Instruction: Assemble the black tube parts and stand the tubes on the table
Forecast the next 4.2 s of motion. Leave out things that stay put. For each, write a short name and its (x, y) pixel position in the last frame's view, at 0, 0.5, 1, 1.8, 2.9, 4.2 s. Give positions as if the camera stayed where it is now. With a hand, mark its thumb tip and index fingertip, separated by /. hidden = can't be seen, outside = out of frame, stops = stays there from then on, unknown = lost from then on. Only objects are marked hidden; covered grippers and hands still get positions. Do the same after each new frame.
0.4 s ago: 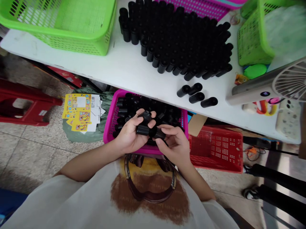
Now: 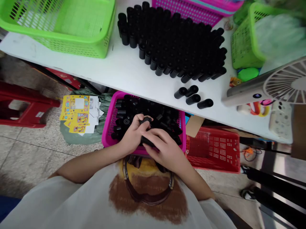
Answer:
black plastic tube: (149, 141) (174, 91) (171, 87) stops
short black tube: (146, 122) (118, 115) (120, 116) (133, 125) (134, 72) (134, 72)
left hand: (152, 123)/(142, 121) (125, 116)/(112, 112) (128, 120)/(121, 114) (139, 130)/(138, 123) (148, 111)/(151, 106) (140, 121)/(138, 110)
right hand: (146, 145)/(137, 135) (168, 91)/(172, 84) (143, 131)/(140, 133) (141, 134)/(140, 119) (153, 127)/(150, 118) (176, 123)/(175, 120)

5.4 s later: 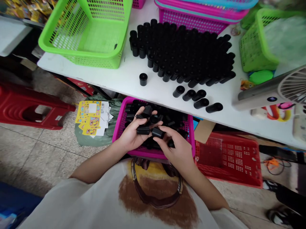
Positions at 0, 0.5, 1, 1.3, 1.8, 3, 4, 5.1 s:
black plastic tube: (143, 130) (149, 138) (177, 118) (188, 99) (185, 100) stops
black tube cap: (158, 132) (155, 138) hidden hidden hidden hidden hidden hidden
black plastic tube: (171, 143) (168, 145) (177, 142) (183, 139) (195, 134) (181, 143) hidden hidden
black tube part: hidden hidden (152, 130) (152, 135) (155, 139) (137, 135) (137, 138) (138, 139)
bunch of black tube parts: (146, 113) (149, 117) (141, 115) (143, 118) (148, 120) (130, 118) (130, 123) (132, 123)
left hand: (147, 119)/(145, 106) (148, 121)/(147, 105) (143, 118)/(142, 109) (144, 122)/(143, 111) (146, 124)/(149, 109) (121, 118)/(131, 107) (125, 125)/(132, 110) (127, 127)/(134, 111)
right hand: (155, 137)/(157, 129) (152, 142)/(153, 134) (180, 125)/(176, 111) (188, 104)/(184, 93) (207, 142)/(202, 110) (177, 143)/(174, 137) (158, 140)/(155, 134) (157, 146)/(157, 147)

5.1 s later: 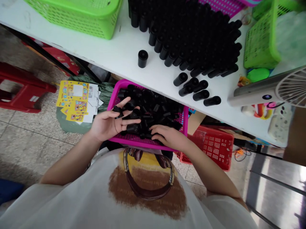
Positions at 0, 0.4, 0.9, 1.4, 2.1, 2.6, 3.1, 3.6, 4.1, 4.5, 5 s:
black plastic tube: hidden hidden (170, 134) (196, 106) (195, 92) stops
black plastic tube: hidden hidden hidden hidden (157, 135) (157, 124) (154, 125) (159, 130) (203, 104) (200, 98) (200, 98)
black tube part: (132, 128) (132, 128) (133, 129) (133, 128) (138, 133) (143, 129) (144, 130) hidden hidden hidden hidden
bunch of black tube parts: (126, 110) (126, 110) (128, 110) (127, 111) (133, 113) (136, 112) (136, 114) (137, 114) (133, 114) (135, 116) (137, 117)
left hand: (120, 114)/(129, 97) (120, 115)/(127, 97) (122, 115)/(130, 98) (123, 116)/(131, 98) (126, 119)/(137, 101) (130, 119)/(137, 99) (131, 121)/(138, 101) (130, 123)/(140, 102) (127, 124)/(135, 103) (129, 126)/(138, 105) (130, 126)/(141, 106)
right hand: (152, 136)/(151, 137) (164, 136)/(159, 137) (172, 136)/(164, 130) (193, 111)/(195, 96) (164, 139)/(156, 133) (158, 128)/(155, 114) (156, 128)/(153, 114) (156, 130)/(157, 121) (204, 104)/(206, 101) (191, 118)/(200, 112) (176, 134)/(174, 129)

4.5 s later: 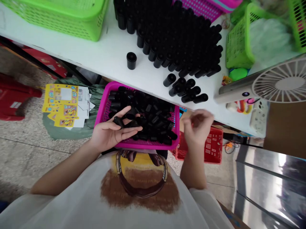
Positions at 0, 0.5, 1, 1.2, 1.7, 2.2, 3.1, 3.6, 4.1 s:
black plastic tube: hidden hidden hidden hidden (167, 131) (156, 128) (155, 132) (147, 133) hidden
bunch of black tube parts: (127, 118) (129, 119) (129, 119) (129, 120) (134, 128) (135, 135) (136, 137) (132, 133) (109, 114)
left hand: (121, 129)/(129, 107) (122, 129)/(132, 108) (123, 130)/(133, 109) (123, 131)/(135, 110) (126, 139)/(140, 120) (126, 144)/(140, 128) (128, 146)/(142, 132) (131, 135)/(141, 121) (109, 113)/(112, 103)
right hand: (181, 116)/(189, 111) (169, 133)/(166, 129) (163, 139)/(156, 136) (159, 138)/(159, 138) (166, 120)/(167, 128) (159, 118)/(151, 123) (149, 138)/(148, 129) (141, 136)/(136, 127) (150, 84)/(150, 91)

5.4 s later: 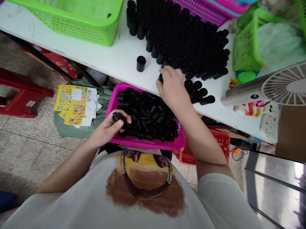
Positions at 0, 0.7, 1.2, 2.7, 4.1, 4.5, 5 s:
bunch of black tube parts: (120, 120) (134, 127) (138, 132) hidden hidden hidden hidden
black plastic tube: hidden (160, 125) (151, 131) (189, 92) stops
short black tube: hidden hidden hidden (134, 127) (143, 126) (141, 127) (141, 102)
black tube part: hidden hidden hidden hidden (160, 124) (155, 128) hidden
left hand: (123, 121)/(125, 117) (137, 125)/(139, 127) (143, 129)/(141, 132) (136, 128)/(142, 122) (146, 131)/(142, 123) (144, 130)/(143, 124) (144, 107)/(143, 94)
right hand: (155, 81)/(154, 69) (153, 130)/(154, 124) (146, 139)/(150, 130) (181, 99)/(184, 94) (158, 127)/(157, 119) (151, 132)/(149, 124) (157, 122)/(166, 106)

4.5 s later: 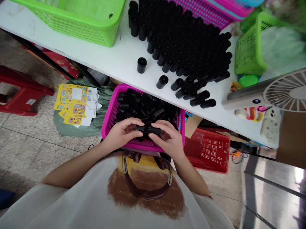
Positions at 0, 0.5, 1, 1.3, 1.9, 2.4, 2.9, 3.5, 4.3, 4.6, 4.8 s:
short black tube: (142, 65) (142, 65) (142, 65) (151, 66) (149, 60) stops
short black tube: (141, 129) (141, 105) (137, 70) (151, 71) stops
black tube parts: hidden hidden hidden hidden hidden (170, 118) (171, 119) (172, 127) (167, 133) (163, 135) (161, 137)
black tube parts: hidden hidden hidden hidden hidden hidden hidden (146, 121) (132, 130) (127, 133) (122, 133)
left hand: (144, 133)/(142, 127) (144, 109)/(143, 96) (150, 93)/(139, 45) (163, 89)/(157, 40) (154, 122)/(155, 110) (144, 133)/(149, 124) (148, 139)/(152, 131) (145, 126)/(151, 121) (126, 132)/(133, 127) (124, 137)/(130, 132) (117, 137)/(129, 137)
right hand: (150, 135)/(149, 126) (156, 124)/(166, 109) (169, 95)/(201, 74) (163, 79)/(189, 63) (157, 125)/(151, 110) (165, 119)/(162, 109) (166, 120)/(166, 112) (165, 131)/(165, 122) (161, 135)/(159, 127) (157, 138)/(155, 130) (154, 140)/(153, 132)

